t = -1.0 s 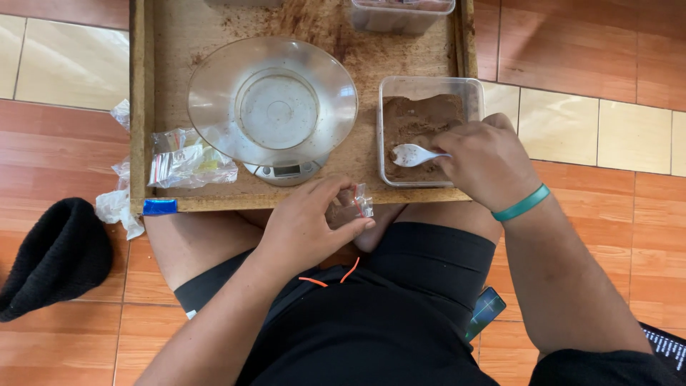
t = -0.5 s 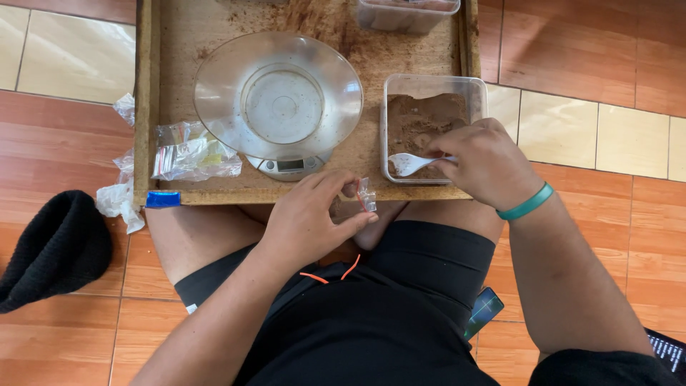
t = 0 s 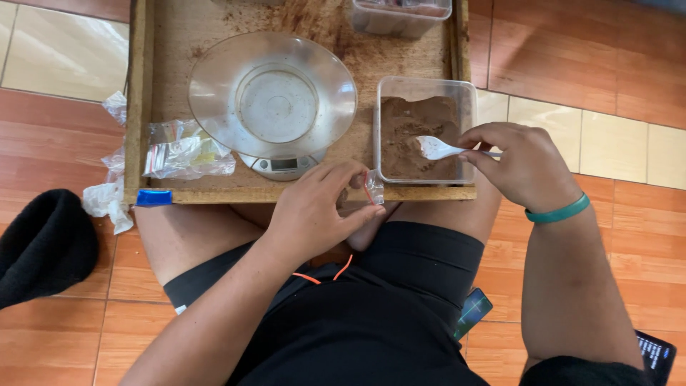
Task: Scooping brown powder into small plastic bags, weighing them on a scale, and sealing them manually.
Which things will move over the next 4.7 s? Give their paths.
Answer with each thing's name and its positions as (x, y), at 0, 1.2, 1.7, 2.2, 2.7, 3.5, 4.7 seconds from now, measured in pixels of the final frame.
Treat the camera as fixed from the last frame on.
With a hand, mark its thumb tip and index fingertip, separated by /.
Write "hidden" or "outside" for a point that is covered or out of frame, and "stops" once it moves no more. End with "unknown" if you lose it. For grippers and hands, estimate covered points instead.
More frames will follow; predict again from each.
white plastic spoon: (446, 150) (469, 160) (442, 174) (419, 175) (430, 159) (408, 159) (470, 163)
small clear zip bag: (364, 190) (380, 186) (388, 184) (387, 183) (376, 182) (348, 192) (359, 193)
left hand: (378, 209)/(363, 185) (393, 205)/(379, 173) (400, 201)/(386, 179) (402, 198)/(385, 177) (392, 199)/(379, 168) (370, 206)/(350, 172) (378, 207)/(360, 172)
right hand: (465, 152)/(460, 145) (490, 164)/(491, 161) (465, 175)/(464, 172) (451, 176)/(467, 183) (456, 159)/(465, 157) (424, 159)/(422, 152) (492, 166)/(490, 163)

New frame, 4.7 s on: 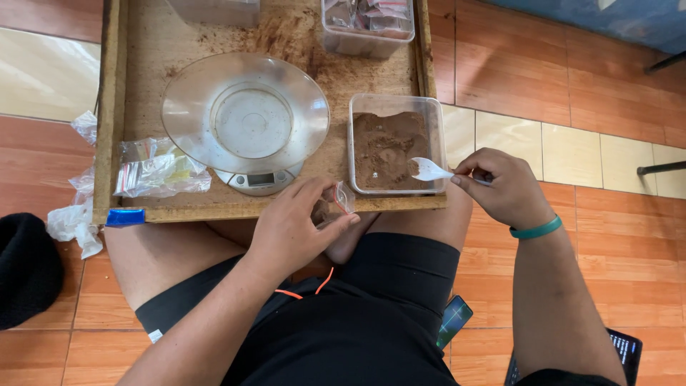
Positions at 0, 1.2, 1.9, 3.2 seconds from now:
white plastic spoon: (438, 172) (398, 189) (391, 190) (420, 176)
small clear zip bag: (333, 203) (351, 198) (349, 198) (345, 195)
left hand: (353, 215)/(334, 183) (370, 216)/(353, 191) (369, 215)/(352, 192) (336, 183)/(380, 170)
right hand: (459, 173)/(457, 171) (423, 187)/(424, 188) (412, 191)/(425, 188) (440, 171)/(445, 163)

